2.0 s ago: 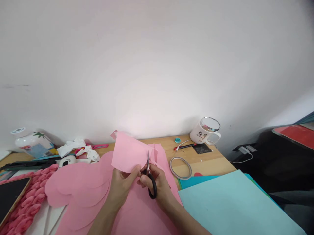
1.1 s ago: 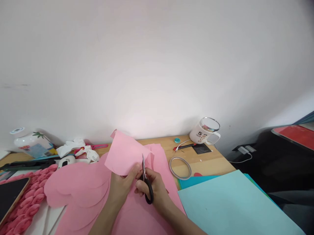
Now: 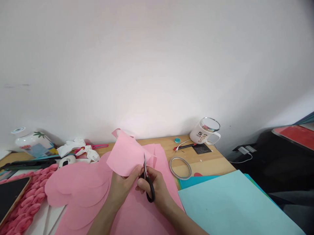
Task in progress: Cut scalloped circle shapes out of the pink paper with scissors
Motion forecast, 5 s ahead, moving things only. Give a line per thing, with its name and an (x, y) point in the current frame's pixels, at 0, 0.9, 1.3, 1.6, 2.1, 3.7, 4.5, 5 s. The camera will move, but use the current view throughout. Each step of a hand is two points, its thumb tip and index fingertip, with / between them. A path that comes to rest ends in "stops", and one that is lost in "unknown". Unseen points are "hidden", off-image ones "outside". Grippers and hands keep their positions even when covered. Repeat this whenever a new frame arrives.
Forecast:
pink paper piece with rounded edge: (127, 155) (132, 149) (133, 150) (133, 150) (133, 150) (136, 152) stops

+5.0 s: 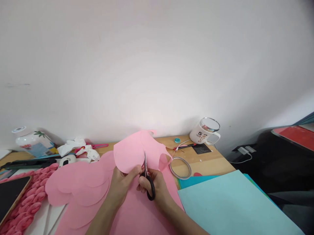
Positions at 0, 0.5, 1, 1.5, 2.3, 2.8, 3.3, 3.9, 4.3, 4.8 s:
left hand: (142, 166)/(142, 173) (140, 163)/(138, 170) (139, 163)/(140, 161) (138, 164)/(139, 160) (138, 163)/(138, 160) (138, 164)/(138, 163) (138, 164)/(139, 162) (139, 165)/(139, 163) (138, 163)/(137, 165) (139, 163)/(137, 169)
right hand: (139, 180)/(139, 181) (139, 182)/(139, 181) (137, 182)/(139, 180) (137, 182)/(142, 181) (136, 182)/(142, 181) (135, 186)/(142, 180) (134, 185)/(143, 180) (136, 181)/(141, 181) stops

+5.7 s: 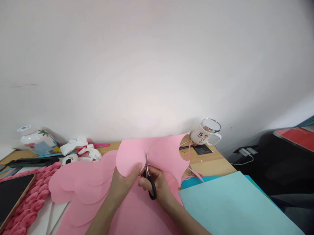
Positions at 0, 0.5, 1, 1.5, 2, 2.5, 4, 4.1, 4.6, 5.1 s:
pink paper piece with rounded edge: (140, 153) (140, 153) (139, 153) (136, 155) (133, 158) stops

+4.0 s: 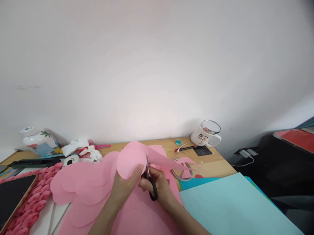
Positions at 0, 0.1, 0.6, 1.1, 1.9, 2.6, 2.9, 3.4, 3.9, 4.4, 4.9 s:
left hand: (141, 164)/(139, 161) (141, 164)/(140, 161) (141, 164)/(139, 163) (139, 164)/(138, 164) (140, 165)/(140, 162) (141, 166)/(141, 163) (141, 166)/(139, 162) (142, 166)/(142, 167) (141, 165)/(141, 165) (140, 165)/(140, 163) (141, 165)/(142, 167)

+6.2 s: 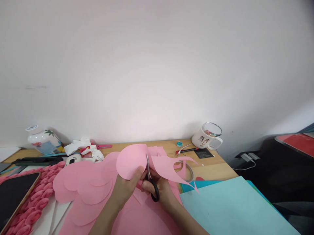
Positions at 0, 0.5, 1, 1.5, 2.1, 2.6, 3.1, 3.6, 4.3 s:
left hand: (141, 166)/(141, 169) (141, 166)/(142, 171) (144, 169)/(145, 178) (144, 169)/(146, 182) (143, 169)/(144, 176) stops

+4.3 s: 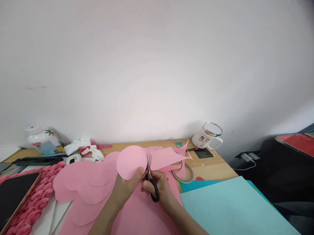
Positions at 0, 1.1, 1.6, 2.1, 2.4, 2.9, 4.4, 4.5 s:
black-handled scissors: (150, 178) (150, 178) (150, 178) (150, 178) (149, 179) (151, 177) (153, 174) (154, 173)
pink paper piece with rounded edge: (132, 163) (132, 163) (133, 162) (132, 160) (132, 161) (133, 162) (133, 155) (131, 153)
left hand: (142, 167)/(142, 174) (142, 166)/(141, 162) (141, 166)/(141, 165) (139, 164)/(141, 163) (140, 163)/(140, 163) (142, 168)/(141, 161) (140, 162)/(141, 163) (138, 161)/(139, 161)
right hand: (142, 184)/(143, 185) (143, 185)/(146, 185) (144, 185)/(143, 182) (143, 184)/(143, 184) (142, 185)/(142, 186) (142, 184)/(144, 183) (146, 178)/(150, 181) (146, 176)/(153, 183)

